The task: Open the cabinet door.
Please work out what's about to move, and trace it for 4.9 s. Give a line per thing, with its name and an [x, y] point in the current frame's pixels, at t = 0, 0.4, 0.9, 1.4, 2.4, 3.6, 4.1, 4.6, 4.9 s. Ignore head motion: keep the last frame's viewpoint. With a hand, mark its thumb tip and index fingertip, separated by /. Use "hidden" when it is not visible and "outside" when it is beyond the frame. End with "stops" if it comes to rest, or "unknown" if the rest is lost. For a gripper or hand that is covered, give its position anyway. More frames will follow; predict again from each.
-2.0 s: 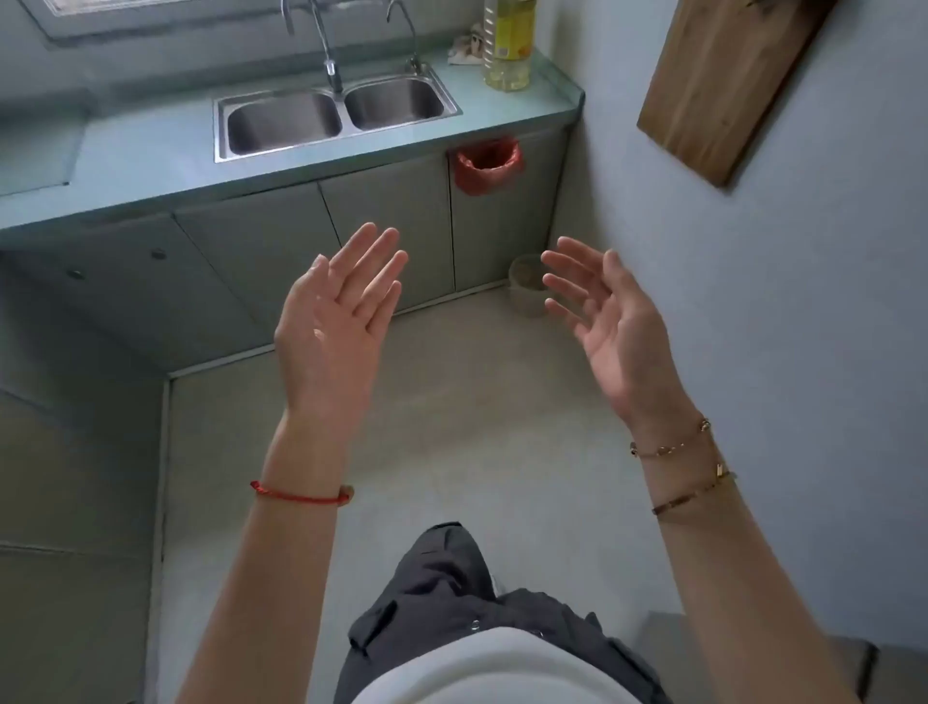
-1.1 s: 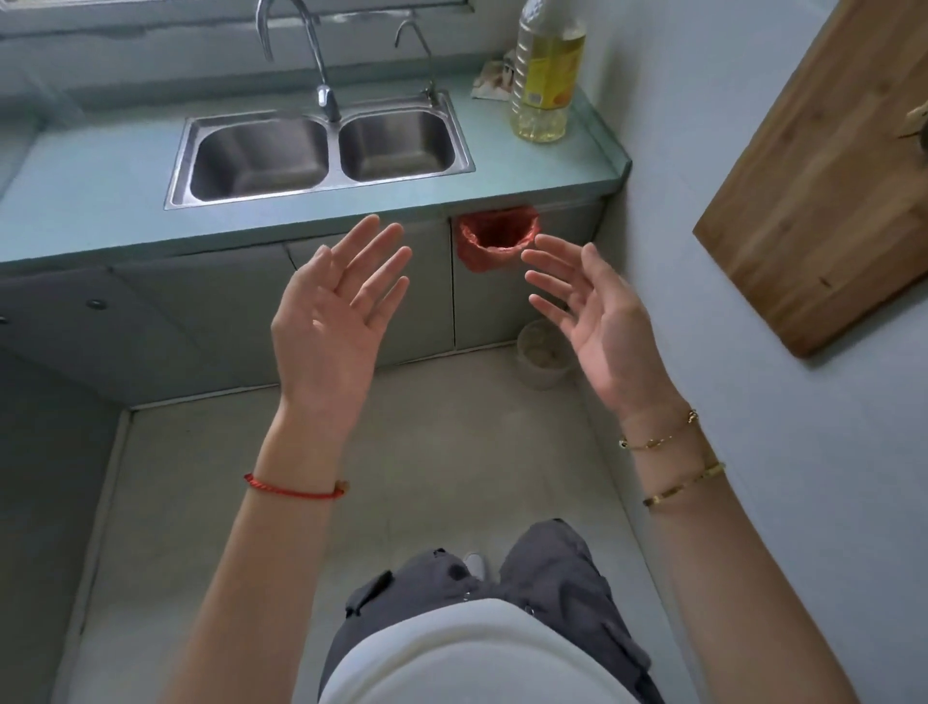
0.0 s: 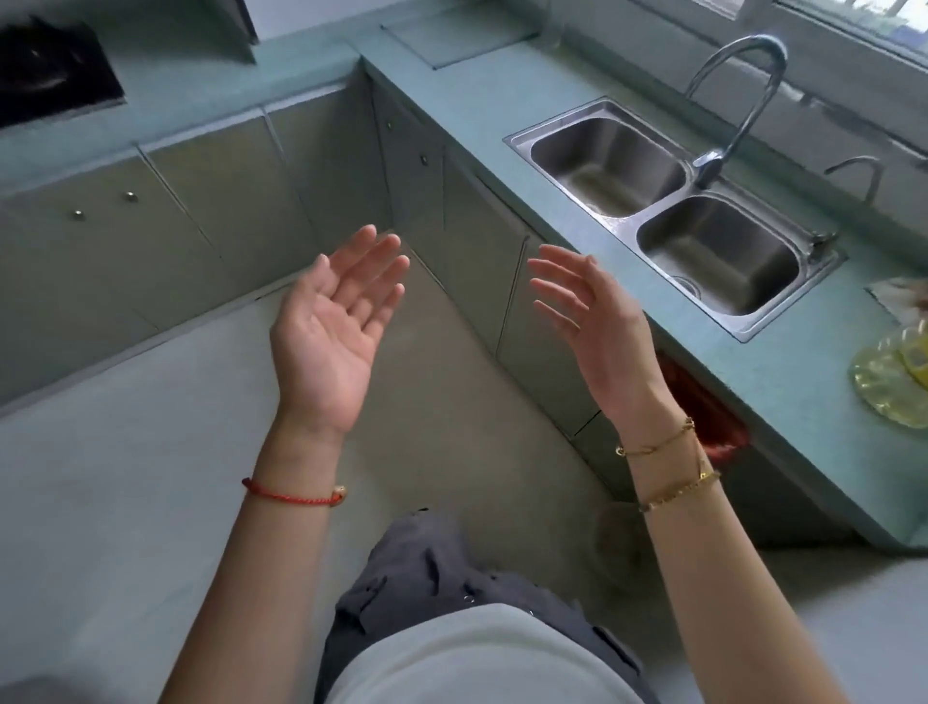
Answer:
left hand: [329, 260]/[377, 234] [273, 270]/[313, 238] [182, 244]/[223, 212] [152, 216]/[191, 188] [171, 129]/[192, 108] [124, 4]/[142, 1] [171, 25]/[182, 28] [223, 119]/[228, 116] [241, 139]/[240, 134]
right hand: [587, 259]/[542, 253] [512, 232]/[471, 236] [417, 189]/[379, 197] [368, 159]/[336, 169] [328, 80]/[303, 92] outside [244, 5]/[234, 14] [266, 101]/[258, 105] [270, 126]/[262, 127]

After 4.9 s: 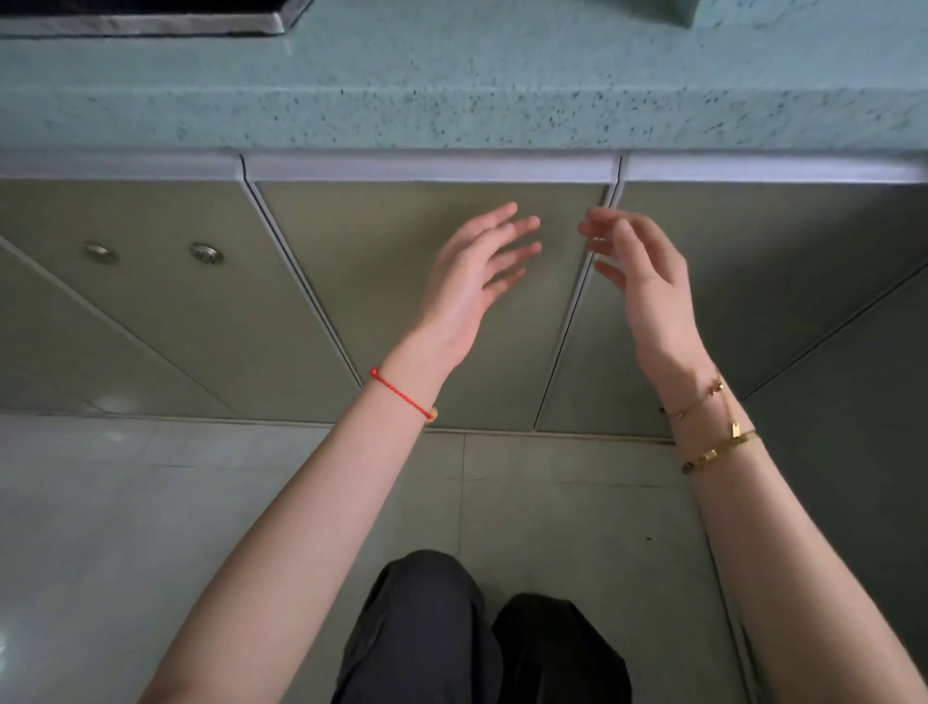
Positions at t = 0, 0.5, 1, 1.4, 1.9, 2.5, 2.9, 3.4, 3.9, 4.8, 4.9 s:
olive cabinet door with silver trim: [413, 298] [413, 298] [413, 298] [436, 311] [441, 356] [406, 421] [384, 453] [311, 527] [254, 534] [204, 569] [204, 569]
left hand: [511, 233]/[516, 213] [534, 199]/[528, 165] [550, 206]/[538, 161] [546, 227]/[536, 184] [578, 320]/[547, 268] [555, 423]/[489, 374] [445, 503]/[377, 459] [225, 592]/[160, 584] [59, 590]/outside [79, 605]/[5, 576] [118, 572]/[54, 537]
right hand: [621, 228]/[593, 220] [634, 226]/[617, 200] [638, 200]/[631, 167] [639, 193]/[640, 161] [627, 240]/[627, 240] [546, 384]/[567, 396] [421, 469]/[436, 462] [167, 565]/[166, 546] outside [78, 513]/[29, 482] [119, 486]/[78, 454]

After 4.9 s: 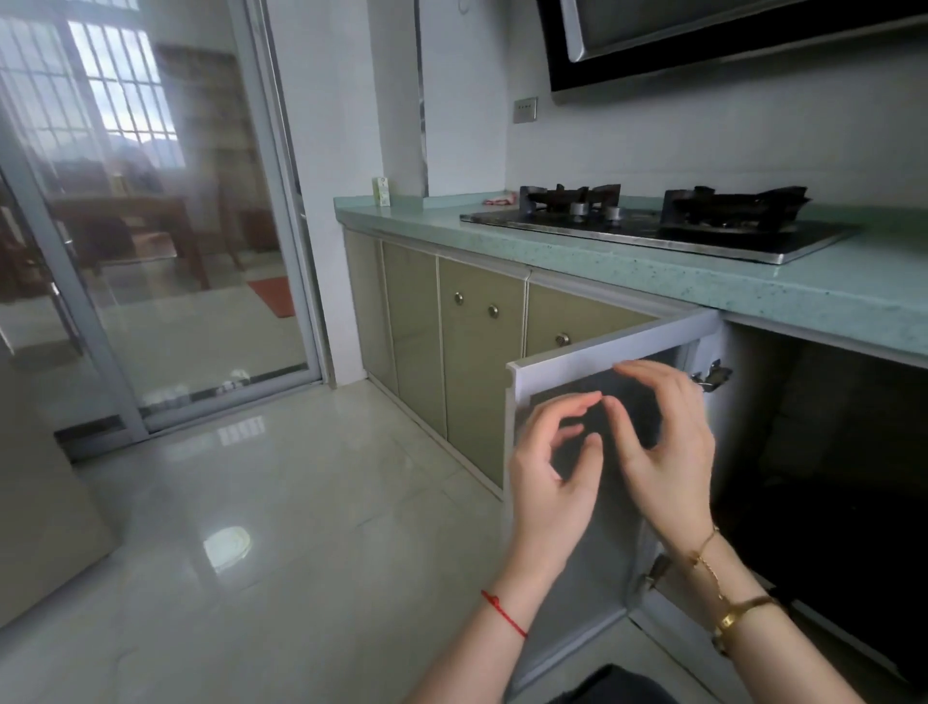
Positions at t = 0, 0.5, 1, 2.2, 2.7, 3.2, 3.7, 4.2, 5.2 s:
left hand: [588, 436]/[595, 395] [725, 442]/[736, 404] outside outside outside outside outside unknown
right hand: [614, 400]/[618, 372] [799, 424]/[812, 396] outside outside outside outside unknown

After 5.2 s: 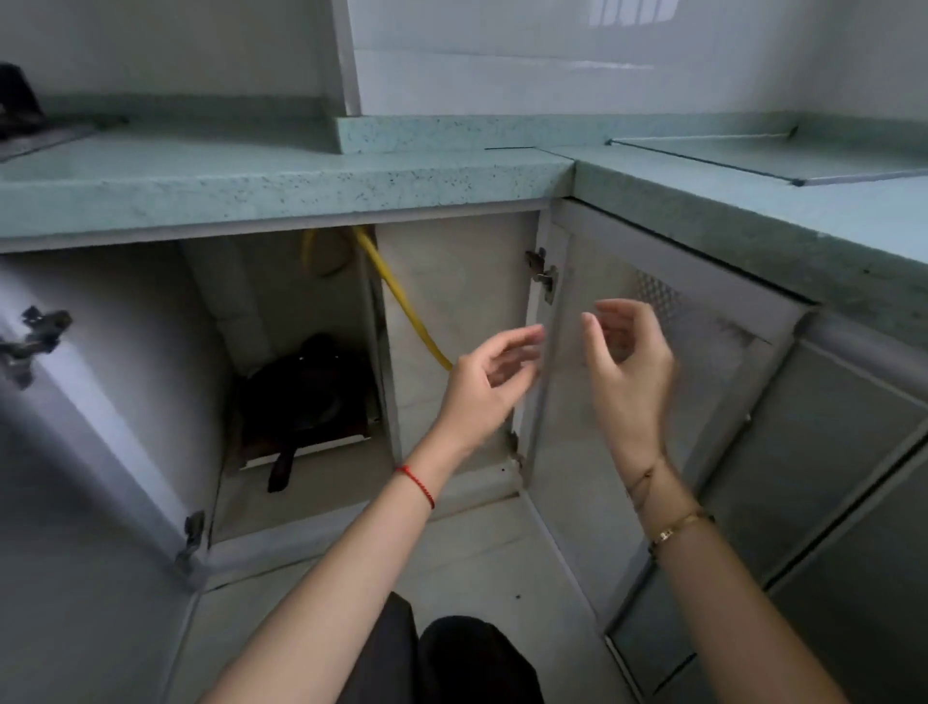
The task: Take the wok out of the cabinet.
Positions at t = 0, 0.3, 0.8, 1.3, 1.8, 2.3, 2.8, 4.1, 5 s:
black wok with long handle: [302, 399] [302, 399] [302, 399] [302, 399] [301, 393] [295, 379] [257, 387] outside outside
left hand: [531, 372]/[534, 335] [336, 351]/[333, 323] [249, 417]/[249, 409] [268, 449]/[273, 462] [296, 445]/[302, 459] [295, 443]/[304, 454] [261, 480]/[275, 484] unknown
right hand: [590, 316]/[597, 311] [429, 332]/[428, 330] [304, 416]/[301, 428] [276, 450]/[269, 467] [295, 453]/[292, 463] [295, 445]/[287, 459] [263, 477]/[250, 507] unknown

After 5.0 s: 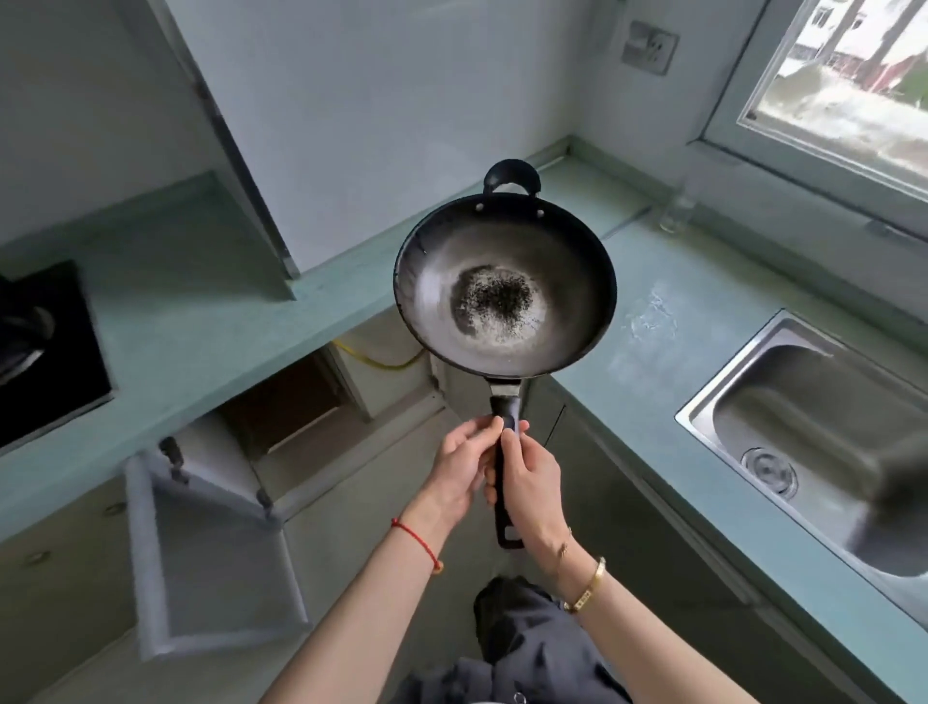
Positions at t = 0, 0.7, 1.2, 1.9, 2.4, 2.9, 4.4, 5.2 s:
black wok with long handle: [505, 287] [629, 218] [643, 246] [649, 262] [649, 265] [649, 266] [648, 275] [648, 274]
left hand: [501, 423]/[512, 425] [575, 320]/[581, 324] [577, 326]/[583, 343] [584, 343]/[589, 358] [584, 344]/[588, 358] [586, 341]/[591, 357] [564, 334]/[574, 348] [589, 349]/[587, 357]
right hand: [510, 430]/[503, 472] [575, 319]/[553, 329] [577, 325]/[556, 331] [583, 345]/[563, 351] [584, 342]/[567, 343] [586, 338]/[560, 345] [591, 356]/[565, 361] [588, 345]/[557, 355]

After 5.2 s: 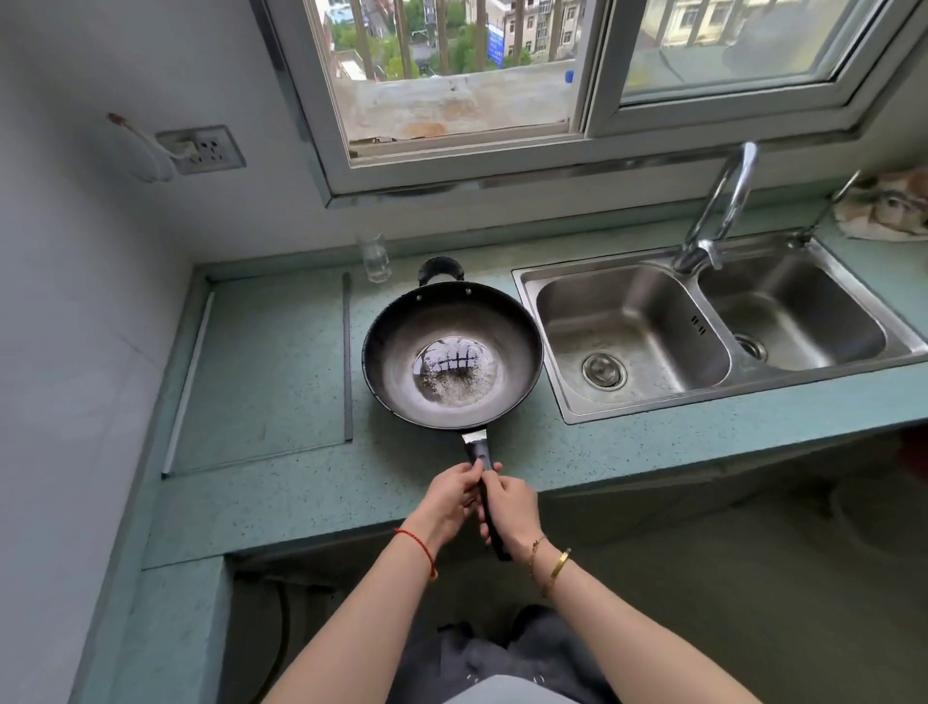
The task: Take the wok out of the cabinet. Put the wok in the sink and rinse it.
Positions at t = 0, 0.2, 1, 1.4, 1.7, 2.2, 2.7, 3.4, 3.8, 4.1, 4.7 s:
black wok with long handle: [452, 357] [464, 351] [636, 306] [658, 315] [659, 320] [653, 326] [650, 327] [641, 330] stops
left hand: [485, 464]/[491, 472] [496, 460]/[503, 469] [668, 407]/[681, 411] [699, 408]/[712, 413] [704, 411]/[713, 420] [708, 414]/[719, 420] [703, 416]/[714, 417] [704, 420]/[704, 427] [704, 418]/[709, 422] [704, 419]/[708, 424] [701, 421]/[702, 428]
right hand: [485, 465]/[477, 507] [494, 463]/[488, 503] [677, 409]/[672, 440] [705, 412]/[705, 438] [711, 414]/[713, 440] [706, 419]/[695, 444] [711, 410]/[718, 443] [747, 286]/[728, 293] [738, 261]/[719, 274] [739, 258]/[715, 271] [741, 249]/[718, 266]

